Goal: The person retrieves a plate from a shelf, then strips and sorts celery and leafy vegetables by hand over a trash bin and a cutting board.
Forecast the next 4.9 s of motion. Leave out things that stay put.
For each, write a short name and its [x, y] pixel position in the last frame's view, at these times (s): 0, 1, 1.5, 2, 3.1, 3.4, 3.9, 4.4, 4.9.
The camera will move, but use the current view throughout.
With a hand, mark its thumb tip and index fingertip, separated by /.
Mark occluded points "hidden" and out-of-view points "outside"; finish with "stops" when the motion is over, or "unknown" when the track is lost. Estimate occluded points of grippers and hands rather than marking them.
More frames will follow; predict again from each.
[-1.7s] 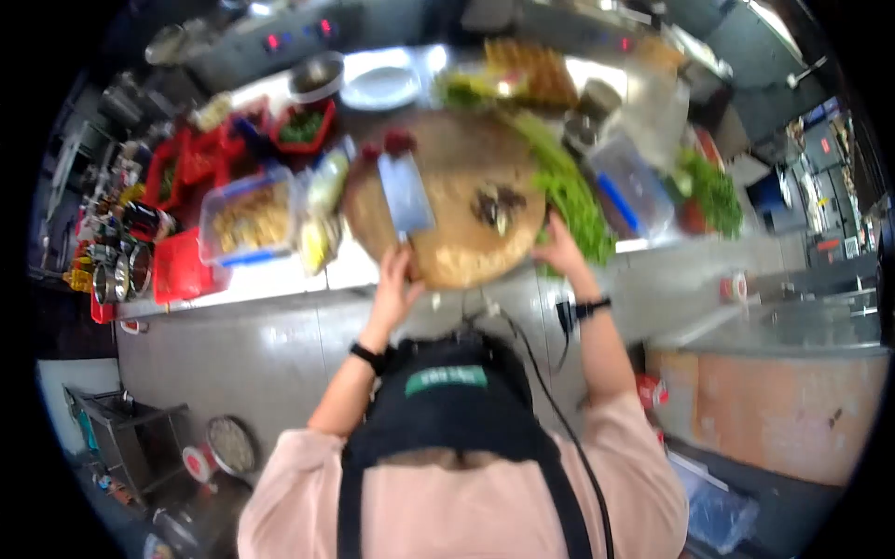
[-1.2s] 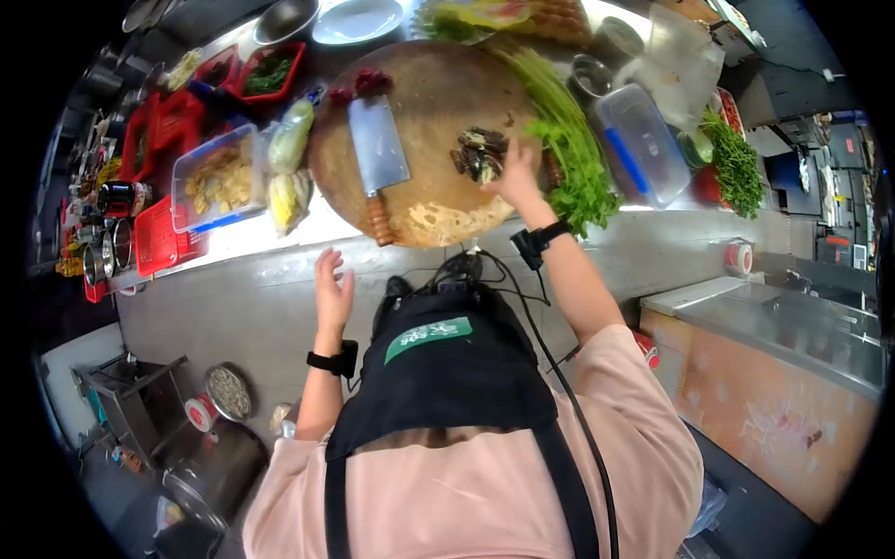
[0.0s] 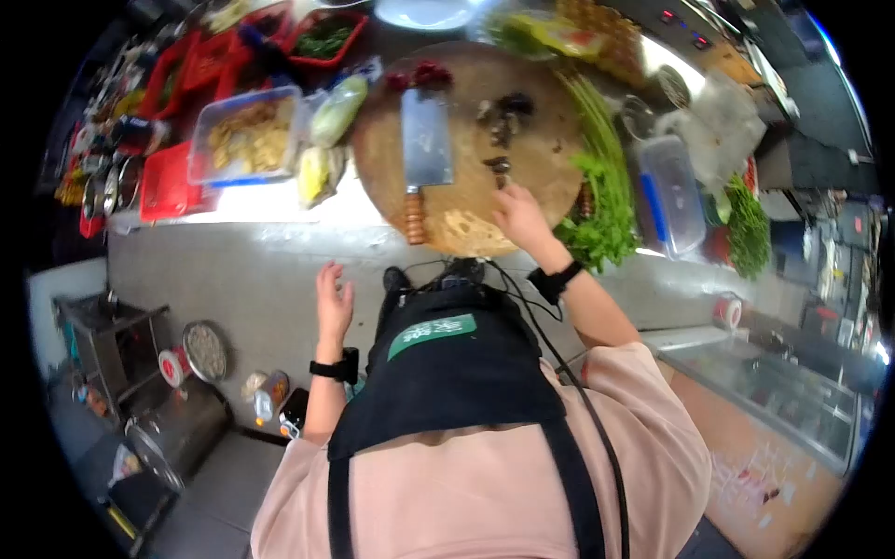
pile of dark sliced pieces: [505, 117] [505, 108] [514, 99] [511, 105] stops
left hand: [349, 285]/[342, 267] [351, 288]/[347, 270] [359, 288]/[356, 270] [363, 292]/[359, 275] [373, 276]/[371, 258] [391, 269]/[392, 250] [469, 256]/[476, 236] [495, 267]/[499, 247] [484, 279]/[488, 258]
right hand: [499, 212]/[497, 194] [482, 153]/[477, 138] [483, 122]/[479, 105] [534, 135]/[530, 131] [573, 217]/[573, 213] [591, 235]/[594, 229] [616, 157]/[615, 149] [600, 115]/[597, 117] [614, 118]/[611, 118]

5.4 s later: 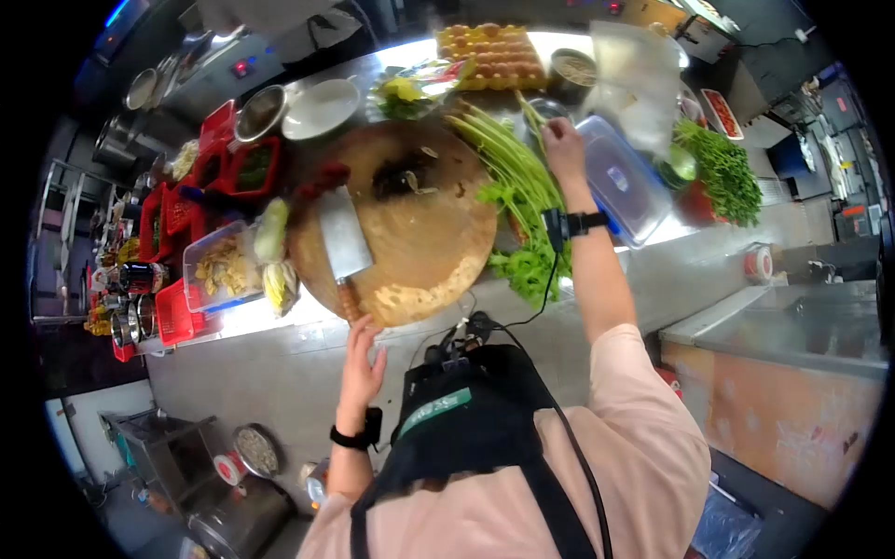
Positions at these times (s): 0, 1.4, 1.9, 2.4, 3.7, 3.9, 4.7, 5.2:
thin leafless celery stalk: [538, 137] [524, 151] [480, 179] [375, 260] [406, 270] [413, 293] stops
long celery stalk with roots: hidden hidden hidden hidden [566, 152] [579, 160] [705, 212] [805, 340]
left hand: [382, 349]/[377, 329] [531, 127]/[535, 137] [438, 137]/[458, 159] [369, 168]/[371, 180] [383, 229]/[381, 217] [400, 262]/[395, 247] [584, 245]/[586, 209] [575, 234]/[575, 210]
right hand: [544, 128]/[546, 129] [601, 201]/[605, 168] [612, 201]/[608, 174] [537, 158]/[534, 152] [570, 127]/[572, 120] [598, 137]/[594, 137] [721, 216]/[723, 207] [807, 353]/[814, 351]

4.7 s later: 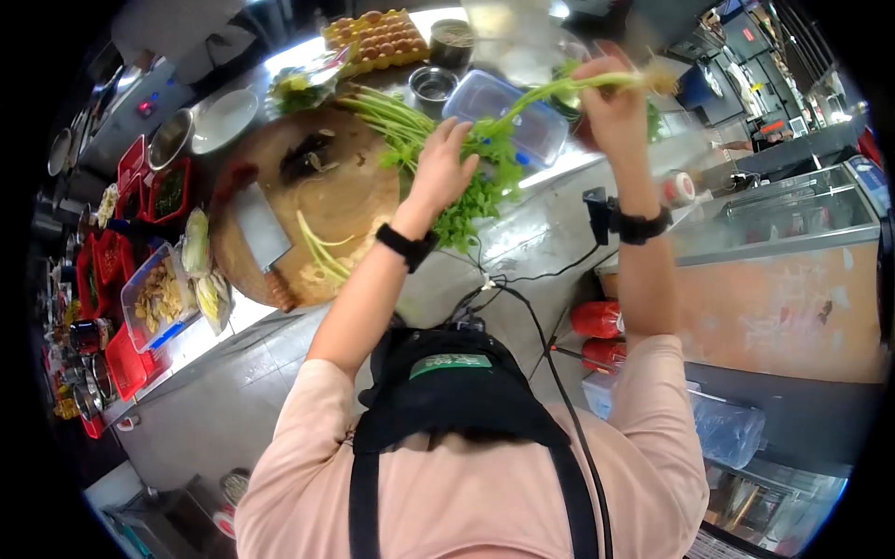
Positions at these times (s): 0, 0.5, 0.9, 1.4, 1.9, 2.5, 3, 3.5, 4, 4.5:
long celery stalk with roots: [566, 85] [728, 198] [738, 226] [738, 193] [751, 171] [749, 122] [735, 107] [706, 56] [683, 32] [678, 31]
left hand: [474, 158]/[467, 126] [473, 168]/[468, 148] [660, 211]/[661, 194] [697, 198]/[697, 201] [701, 171]/[699, 169] [710, 130]/[707, 130] [690, 100]/[689, 102] [675, 62]/[671, 57] [706, 52]/[703, 49] [717, 68]/[715, 67]
right hand: [583, 84]/[581, 76] [735, 211]/[742, 207] [751, 232]/[751, 225] [741, 190]/[737, 185] [749, 164]/[745, 162] [746, 116]/[743, 116] [737, 100]/[734, 99] [708, 54]/[704, 54] [685, 30]/[682, 29] [681, 27]/[678, 27]

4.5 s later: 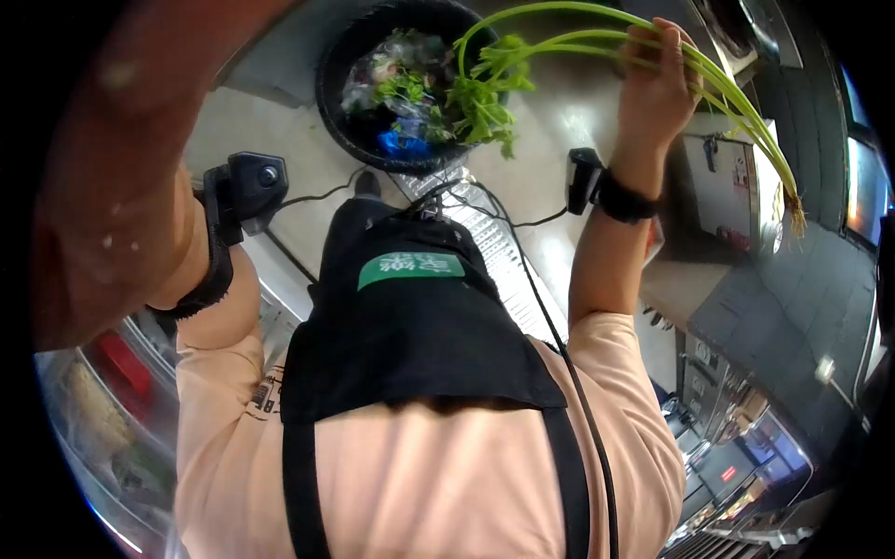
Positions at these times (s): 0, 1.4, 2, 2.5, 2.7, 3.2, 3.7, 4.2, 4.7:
long celery stalk with roots: [643, 34] outside outside outside outside [771, 9] hidden [814, 58] [755, 20]
left hand: [189, 119]/[203, 89] outside [364, 61]/[376, 55] [363, 48]/[386, 41] [371, 35]/[394, 38] [362, 36]/[380, 41] [454, 32]/[462, 24] [378, 43]/[374, 59] [368, 25]/[375, 27]
right hand: [678, 37]/[663, 25] outside outside unknown

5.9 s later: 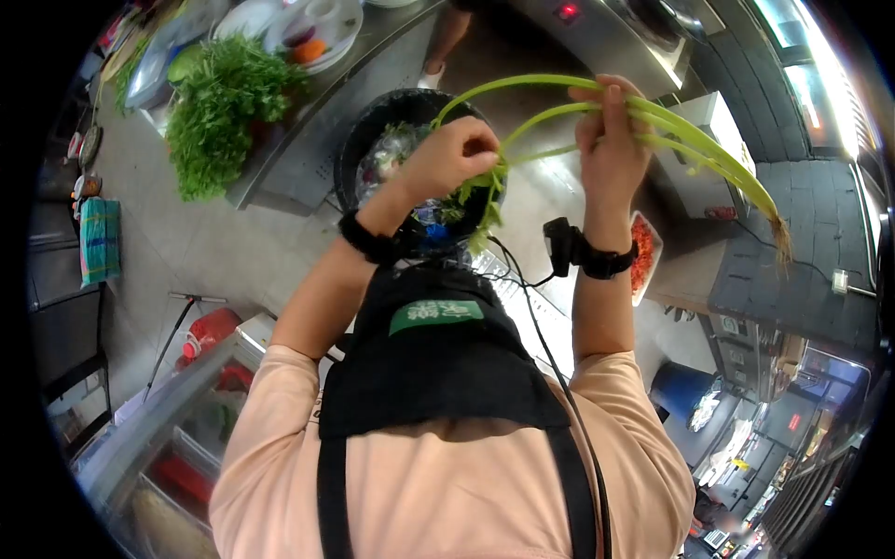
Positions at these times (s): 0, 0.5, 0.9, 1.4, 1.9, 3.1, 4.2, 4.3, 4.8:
long celery stalk with roots: [622, 103] [631, 108] [643, 111] [655, 105] [654, 99] [635, 108] [616, 88] [621, 88] [669, 83]
left hand: [496, 156]/[492, 150] [478, 155]/[474, 164] [463, 152]/[459, 153] [493, 135]/[493, 127] [476, 130]/[473, 137] [437, 123]/[434, 140] [468, 158]/[474, 148] [467, 155]/[466, 152] [425, 141]/[426, 136]
right hand: [618, 91]/[600, 78] [618, 88]/[598, 78] [635, 91]/[616, 82] [655, 89]/[636, 78] [646, 78]/[627, 71] [624, 85]/[609, 76] [606, 66]/[582, 56] [604, 63]/[582, 56] [668, 68]/[649, 61]

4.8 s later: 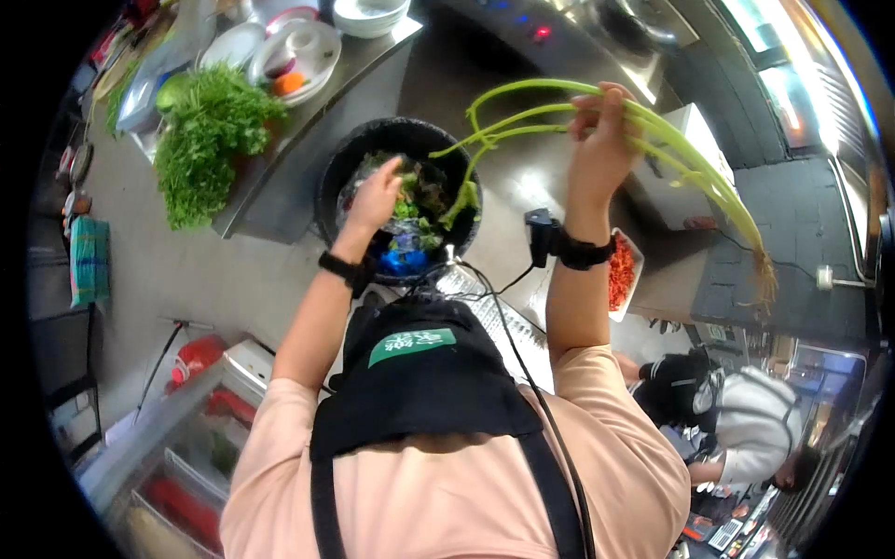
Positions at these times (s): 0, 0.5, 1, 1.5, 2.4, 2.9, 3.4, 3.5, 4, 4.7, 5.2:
long celery stalk with roots: [618, 108] [612, 108] [653, 113] [514, 121] [192, 300] [114, 259] [71, 227] [64, 231] [49, 215] hidden [101, 82]
left hand: [396, 174]/[398, 168] [476, 185]/[479, 200] [424, 180]/[424, 184] [519, 130]/[511, 107] [207, 296]/[200, 276] [122, 262]/[119, 251] [72, 227]/[76, 223] [70, 235]/[72, 227] [46, 225]/[50, 210] unknown
right hand: [616, 93]/[598, 87] [616, 96]/[601, 90] [635, 95]/[625, 92] [487, 149]/[484, 152] [207, 292]/[215, 287] [260, 246]/[270, 256] [80, 234]/[86, 218] [71, 231]/[76, 221] [49, 214]/[52, 215] unknown

